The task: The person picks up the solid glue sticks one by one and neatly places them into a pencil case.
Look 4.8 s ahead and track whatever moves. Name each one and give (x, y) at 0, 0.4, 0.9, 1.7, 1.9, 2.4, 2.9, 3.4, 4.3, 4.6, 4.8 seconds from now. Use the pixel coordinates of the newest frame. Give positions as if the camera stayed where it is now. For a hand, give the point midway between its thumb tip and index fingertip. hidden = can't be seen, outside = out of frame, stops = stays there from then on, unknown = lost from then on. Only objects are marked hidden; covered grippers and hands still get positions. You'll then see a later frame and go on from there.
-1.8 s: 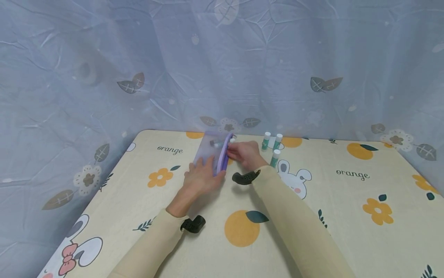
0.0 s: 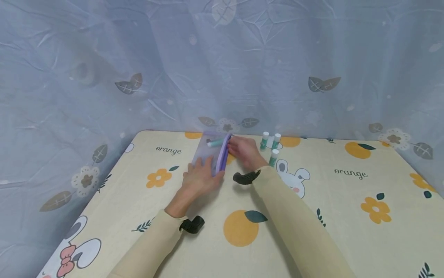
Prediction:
right hand: (229, 138) (233, 137) (233, 131) (234, 125) (234, 124) (239, 121) (249, 118) (267, 119) (280, 124) (277, 133) (275, 140)

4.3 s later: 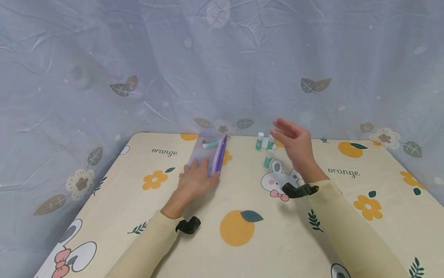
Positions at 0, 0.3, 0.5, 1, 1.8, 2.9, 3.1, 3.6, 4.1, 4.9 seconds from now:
green glue stick with white cap: (268, 159) (268, 159) (268, 159) (268, 159) (267, 159) (267, 157) (267, 155) (268, 149) (268, 140) (270, 129)
right hand: (274, 124) (272, 133) (269, 141) (265, 150) (264, 156) (264, 156) (263, 153) (265, 147) (264, 138) (267, 128)

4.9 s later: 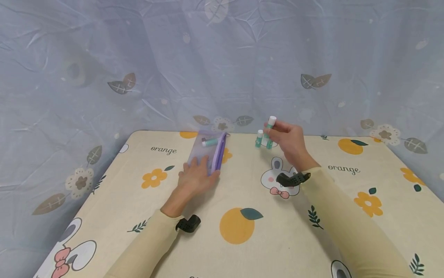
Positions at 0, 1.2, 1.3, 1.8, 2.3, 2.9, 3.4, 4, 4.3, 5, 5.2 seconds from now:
green glue stick with white cap: (269, 127) (267, 122) (265, 122) (259, 121) (251, 119) (240, 117) (234, 116) (230, 117) (230, 118) (231, 127) (231, 129)
right hand: (266, 125) (264, 120) (262, 120) (255, 120) (248, 119) (237, 116) (231, 116) (227, 115) (227, 117) (228, 125) (229, 128)

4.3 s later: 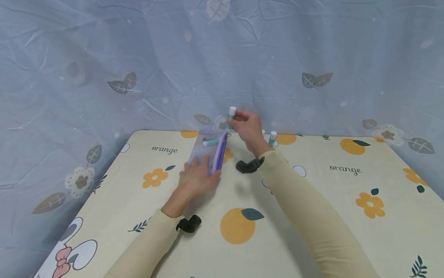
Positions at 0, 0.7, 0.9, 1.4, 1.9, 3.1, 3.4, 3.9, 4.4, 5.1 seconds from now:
green glue stick with white cap: (231, 117) (232, 126) (232, 129) (231, 137) (231, 139) (229, 143) (228, 143) (226, 144) (224, 143) (221, 144)
right hand: (228, 117) (229, 125) (230, 128) (230, 135) (230, 137) (228, 140) (226, 142) (223, 144) (223, 144) (228, 143)

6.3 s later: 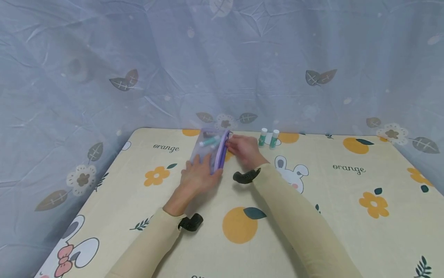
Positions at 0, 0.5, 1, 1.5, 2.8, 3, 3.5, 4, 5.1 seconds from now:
right hand: (230, 137) (233, 132) (234, 128) (235, 125) (265, 110) (270, 110) (277, 111) (276, 119) (273, 136)

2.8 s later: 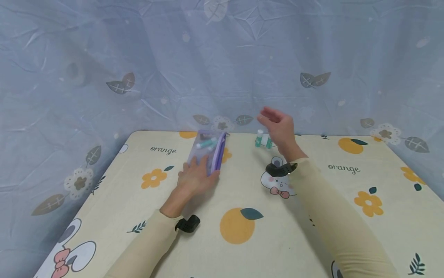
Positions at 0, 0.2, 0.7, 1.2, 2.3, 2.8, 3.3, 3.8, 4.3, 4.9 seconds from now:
green glue stick with white cap: (269, 142) (269, 142) (269, 142) (269, 142) (270, 139) (270, 139) (270, 137) (273, 132) (275, 126) (277, 120)
right hand: (260, 112) (265, 112) (272, 112) (272, 120) (269, 137) (269, 138) (270, 135) (272, 130) (273, 125) (275, 119)

